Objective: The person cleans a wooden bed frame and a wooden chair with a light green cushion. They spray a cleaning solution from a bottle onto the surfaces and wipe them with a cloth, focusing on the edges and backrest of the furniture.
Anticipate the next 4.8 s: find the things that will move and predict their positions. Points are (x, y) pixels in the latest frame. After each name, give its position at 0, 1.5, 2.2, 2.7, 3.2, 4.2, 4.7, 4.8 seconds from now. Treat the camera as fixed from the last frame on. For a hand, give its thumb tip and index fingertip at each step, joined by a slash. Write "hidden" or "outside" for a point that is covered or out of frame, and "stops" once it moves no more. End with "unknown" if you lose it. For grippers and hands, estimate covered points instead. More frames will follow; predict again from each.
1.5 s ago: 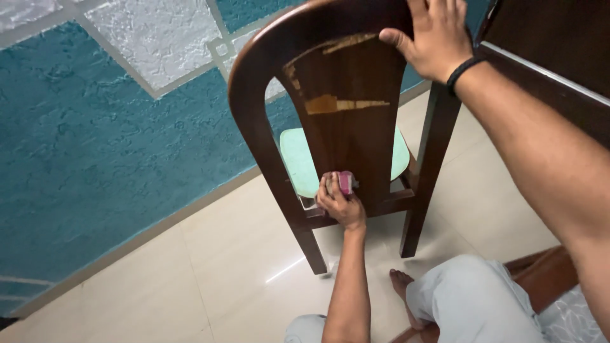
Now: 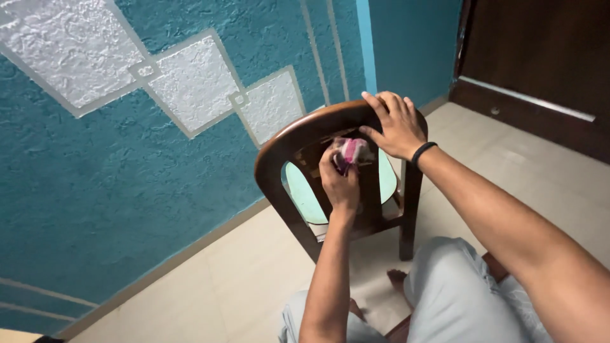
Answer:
pink striped cloth: (352, 153) (387, 97) (394, 102) (410, 138) (415, 157) (426, 161) (427, 170) (429, 170)
left hand: (350, 160)/(337, 147) (366, 69)/(360, 86) (361, 60)/(355, 77) (361, 63)/(352, 76) (377, 64)/(370, 60) (385, 121)/(395, 101) (384, 120)/(390, 103) (387, 121)/(392, 107)
right hand: (363, 129)/(366, 93) (389, 110)/(387, 88) (389, 109)/(395, 94) (412, 143)/(418, 130) (415, 163)/(423, 148) (426, 162)/(436, 149) (425, 174)/(438, 161) (427, 172)/(438, 160)

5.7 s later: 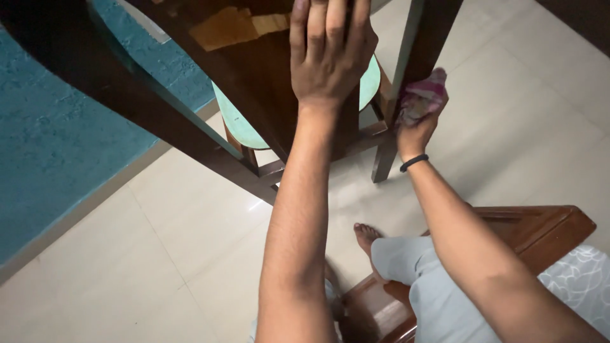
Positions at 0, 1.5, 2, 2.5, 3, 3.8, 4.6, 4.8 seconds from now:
pink striped cloth: (422, 97) (428, 105) (439, 81) (452, 39) (445, 32) (323, 46) (209, 96) (208, 86)
wooden chair with light green cushion: (281, 81) (281, 81) (281, 81) (281, 81) (281, 81) (281, 81) (286, 42) (288, 40)
left hand: (348, 25)/outside (359, 14)/outside (365, 17)/outside (358, 53)/(353, 36) (347, 65)/(347, 36) (269, 43)/(278, 12) (175, 88)/(181, 73) (185, 87)/(182, 72)
right hand: (409, 105)/(428, 86) (425, 98)/(427, 92) (437, 75)/(440, 67) (458, 39)/(442, 37) (429, 50)/(434, 37) (327, 45)/(311, 22) outside outside

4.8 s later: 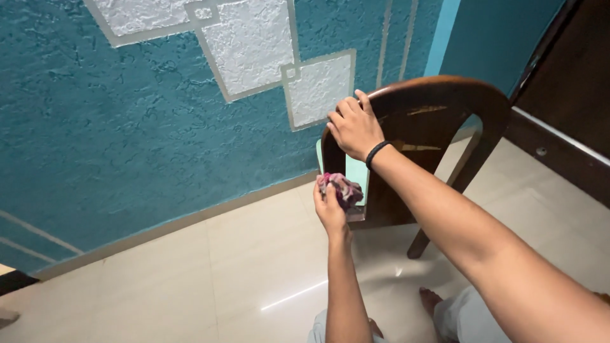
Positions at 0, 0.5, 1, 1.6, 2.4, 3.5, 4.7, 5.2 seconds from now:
pink striped cloth: (341, 190) (350, 189) (413, 197) (494, 196) (501, 211) (497, 221) (476, 202) (469, 209)
wooden chair with light green cushion: (396, 171) (404, 186) (428, 197) (449, 208) (437, 209) (436, 210) (416, 204) (416, 204)
left hand: (329, 188)/(324, 178) (349, 191)/(327, 175) (413, 200)/(398, 179) (490, 200)/(483, 175) (513, 224)/(506, 196) (502, 233)/(494, 204) (480, 206)/(461, 183) (473, 211)/(456, 189)
right hand: (329, 126)/(332, 117) (340, 148)/(342, 146) (427, 169)/(426, 172) (541, 144)/(520, 158) (535, 138)/(506, 159) (542, 134)/(507, 158) (512, 104)/(492, 135) (512, 106)/(490, 135)

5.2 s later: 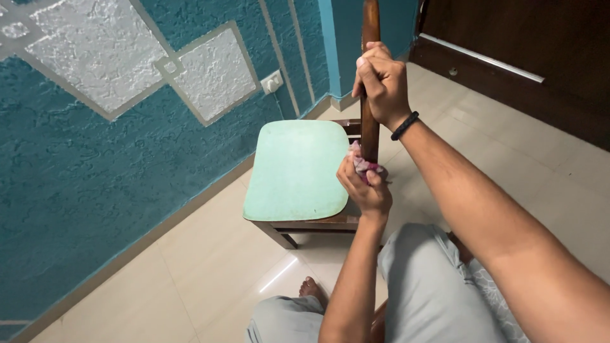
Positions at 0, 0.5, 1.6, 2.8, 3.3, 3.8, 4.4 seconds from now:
pink striped cloth: (367, 167) (368, 178) (359, 196) (348, 173) (414, 198) (526, 253) (484, 268)
left hand: (370, 167)/(351, 151) (368, 178)/(354, 161) (349, 187)/(356, 183) (330, 170)/(345, 154) (395, 187)/(414, 171) (501, 232)/(521, 237) (458, 247)/(488, 246)
right hand: (363, 58)/(358, 91) (364, 59)/(359, 91) (365, 62)/(357, 95) (361, 57)/(351, 90) (451, 154)/(442, 164) outside outside

